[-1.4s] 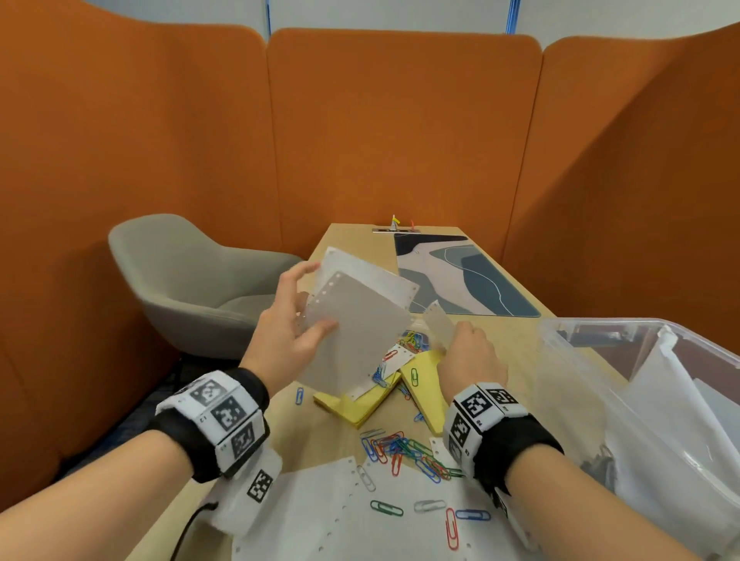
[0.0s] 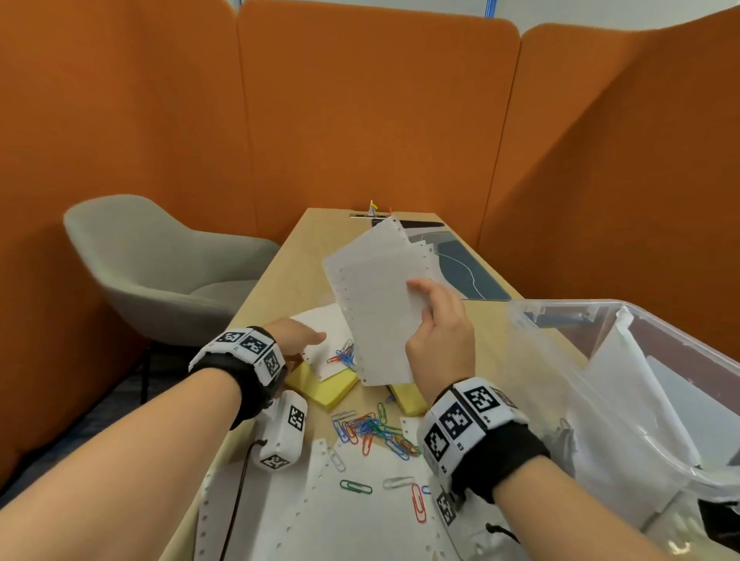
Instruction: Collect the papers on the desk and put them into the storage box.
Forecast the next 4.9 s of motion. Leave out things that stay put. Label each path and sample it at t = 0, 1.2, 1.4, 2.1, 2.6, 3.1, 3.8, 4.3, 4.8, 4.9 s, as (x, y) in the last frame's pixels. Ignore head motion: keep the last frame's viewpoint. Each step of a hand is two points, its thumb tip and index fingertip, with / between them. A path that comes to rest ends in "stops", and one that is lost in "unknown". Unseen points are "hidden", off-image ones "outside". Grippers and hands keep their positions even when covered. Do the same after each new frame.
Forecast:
stack of white perforated papers: (382, 303) (364, 324) (376, 324) (414, 312) (422, 325) (307, 338) (290, 368) (303, 376) (307, 384) (310, 384)
white perforated paper sheet: (249, 509) (249, 509) (249, 509) (260, 509) (317, 342) hidden hidden hidden hidden hidden
left hand: (324, 333)/(309, 338) (328, 300)/(337, 290) (352, 348)/(349, 334) (275, 472)/(276, 424) (323, 285)/(325, 274) (300, 289)/(290, 272) (279, 318)/(271, 302) (299, 324)/(291, 305) (308, 332)/(298, 313) (310, 334)/(300, 315)
right hand: (428, 320)/(409, 279) (406, 321)/(417, 258) (405, 341)/(390, 279) (445, 341)/(429, 270) (439, 322)/(468, 257) (437, 381)/(429, 377) (409, 435)/(407, 402) (409, 439)/(412, 401) (405, 447)/(411, 406) (400, 456)/(410, 402)

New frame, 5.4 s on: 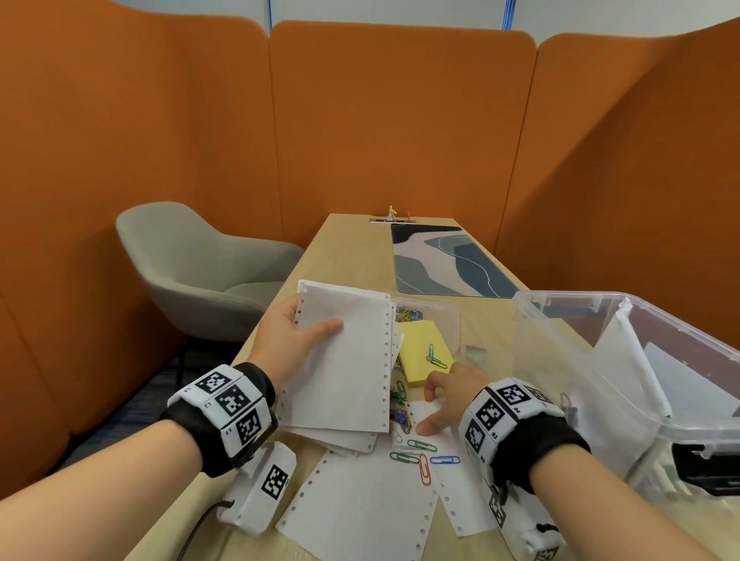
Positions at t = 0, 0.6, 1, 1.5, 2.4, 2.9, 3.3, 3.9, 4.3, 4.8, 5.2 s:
stack of white perforated papers: (342, 360) (345, 338) (354, 339) (358, 340) (393, 341) (395, 311) (446, 305) (455, 308) (406, 314) (396, 361) (396, 362)
white perforated paper sheet: (458, 474) (453, 472) (454, 473) (456, 475) (458, 388) hidden hidden hidden hidden hidden hidden
white perforated paper sheet: (361, 502) (361, 502) (361, 502) (361, 502) (361, 502) (361, 502) (348, 498) (321, 370) hidden hidden hidden
left hand: (341, 318)/(334, 303) (347, 303)/(337, 294) (358, 305)/(348, 292) (359, 311)/(352, 296) (385, 307)/(386, 283) (382, 315)/(373, 301) (346, 475)/(324, 434) (326, 337)/(315, 331) (372, 305)/(376, 286) (390, 346)/(383, 313) (399, 297)/(397, 301)
right hand: (415, 429)/(428, 399) (412, 427)/(427, 398) (412, 427)/(428, 402) (413, 422)/(428, 396) (419, 278)/(410, 275) (428, 319)/(431, 296) (479, 310)/(486, 295) (493, 313)/(499, 290) (450, 315)/(449, 289) (421, 336)/(423, 304) (415, 339)/(420, 292)

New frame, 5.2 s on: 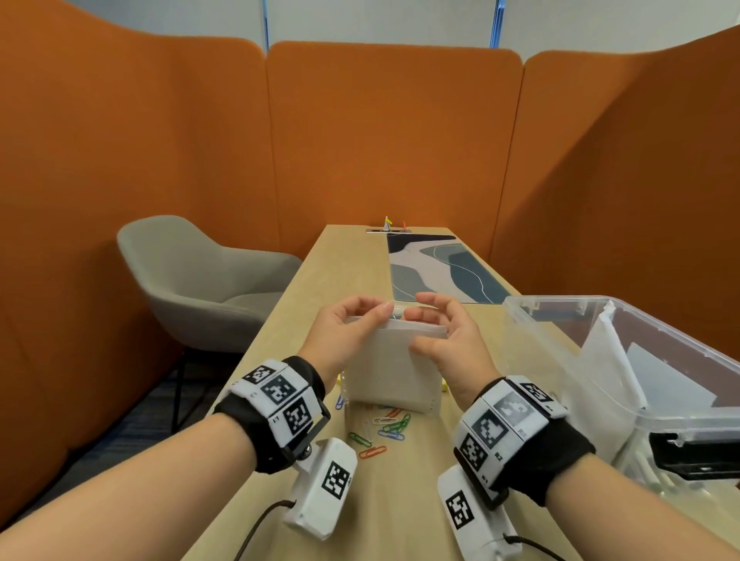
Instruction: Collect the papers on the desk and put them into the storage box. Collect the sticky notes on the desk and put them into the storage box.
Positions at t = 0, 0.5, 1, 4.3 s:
stack of white perforated papers: (393, 364) (402, 339) (420, 325) (568, 354)
left hand: (394, 303)/(392, 307) (390, 297)/(394, 289) (404, 358)/(379, 280) unknown
right hand: (410, 343)/(414, 298) (410, 342)/(414, 329) (449, 302)/(438, 295) unknown

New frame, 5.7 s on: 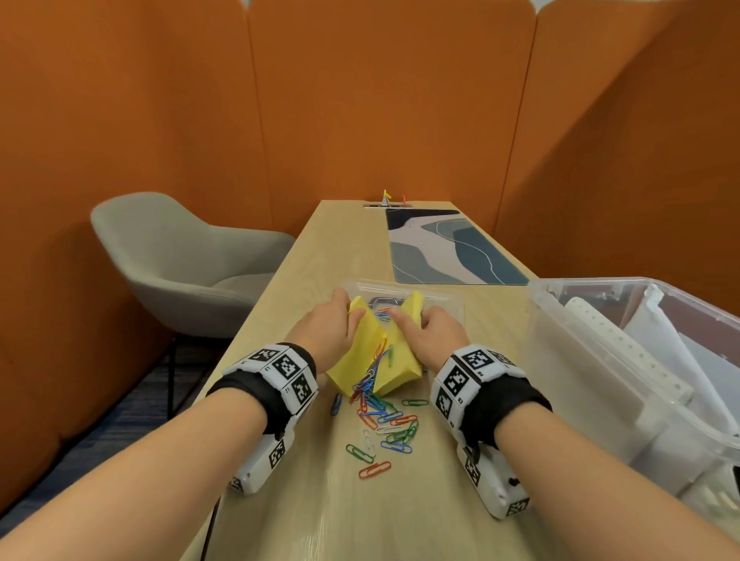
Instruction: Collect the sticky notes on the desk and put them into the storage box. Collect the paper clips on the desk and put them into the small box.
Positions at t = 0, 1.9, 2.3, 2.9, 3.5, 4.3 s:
yellow sticky note pad: (356, 350) hidden hidden hidden (573, 296) (573, 296)
yellow sticky note pad: (400, 347) hidden hidden hidden (588, 325) (588, 325)

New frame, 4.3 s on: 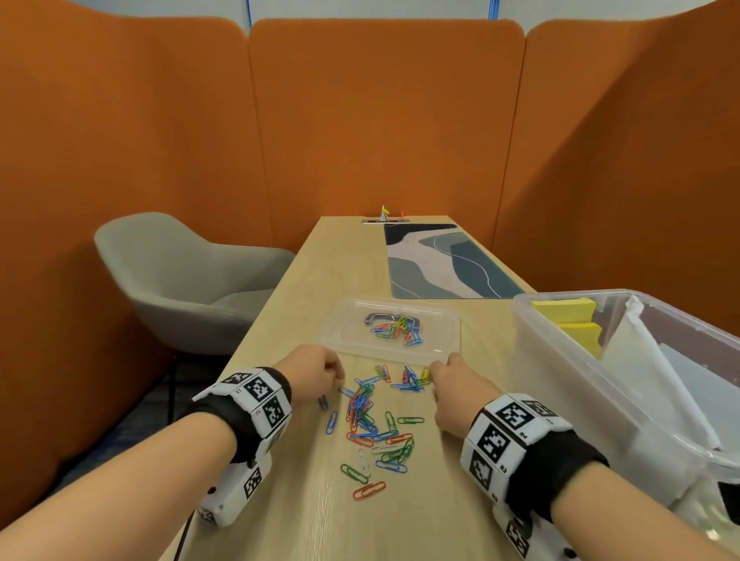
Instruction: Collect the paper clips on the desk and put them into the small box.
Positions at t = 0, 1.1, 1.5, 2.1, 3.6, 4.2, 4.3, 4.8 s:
clear plastic lid with handle: (390, 330) (361, 349) (358, 359) (370, 291) (349, 332) stops
small clear plastic box: (450, 401) (450, 401) (453, 379) (455, 365) (448, 348) (445, 344) stops
pile of colorful paper clips: (376, 422) (376, 422) (376, 422) (376, 422) (389, 444) (388, 460) (390, 458) (388, 465)
left hand: (325, 367)/(338, 374) (293, 367)/(285, 369) (270, 328)/(265, 317) (292, 228)/(317, 200) (372, 422)/(361, 396) (437, 451)/(435, 399) (432, 449)/(434, 407) (446, 481)/(470, 462)
right hand: (442, 401)/(433, 379) (478, 377)/(466, 366) (481, 368)/(487, 339) (461, 360)/(490, 340) (472, 370)/(477, 317) (474, 357)/(473, 310) (474, 356)/(474, 310) (440, 340)/(465, 312)

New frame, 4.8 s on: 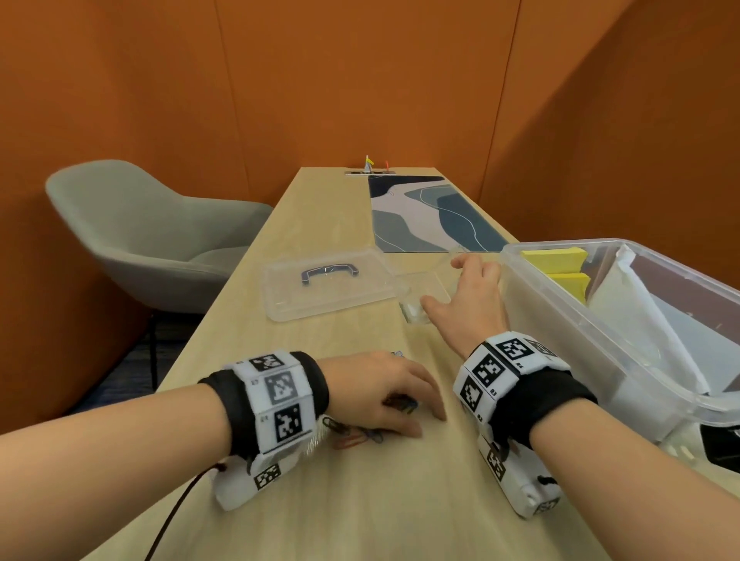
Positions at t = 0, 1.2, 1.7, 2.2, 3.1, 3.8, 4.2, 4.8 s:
small clear plastic box: (425, 295) (416, 307) (392, 325) (395, 325) (404, 320) (412, 308) stops
pile of colorful paper clips: (370, 416) (344, 399) (339, 402) (339, 402) (339, 402) (339, 402) (343, 407) (332, 408)
small bunch of colorful paper clips: hidden (362, 368) (376, 296) (382, 325) (382, 332) (402, 314) stops
left hand: (428, 430)/(453, 411) (367, 382)/(378, 369) (375, 294)/(383, 285) (359, 311)/(402, 296) (397, 350)/(404, 330) (372, 293)/(379, 282) (382, 376)/(387, 361) (377, 392)/(374, 388)
right hand: (425, 293)/(452, 263) (394, 321)/(436, 273) (378, 349)/(401, 293) (385, 344)/(399, 292) (386, 344)/(401, 286) (400, 333)/(422, 274) (404, 330)/(434, 275) (403, 333)/(429, 277)

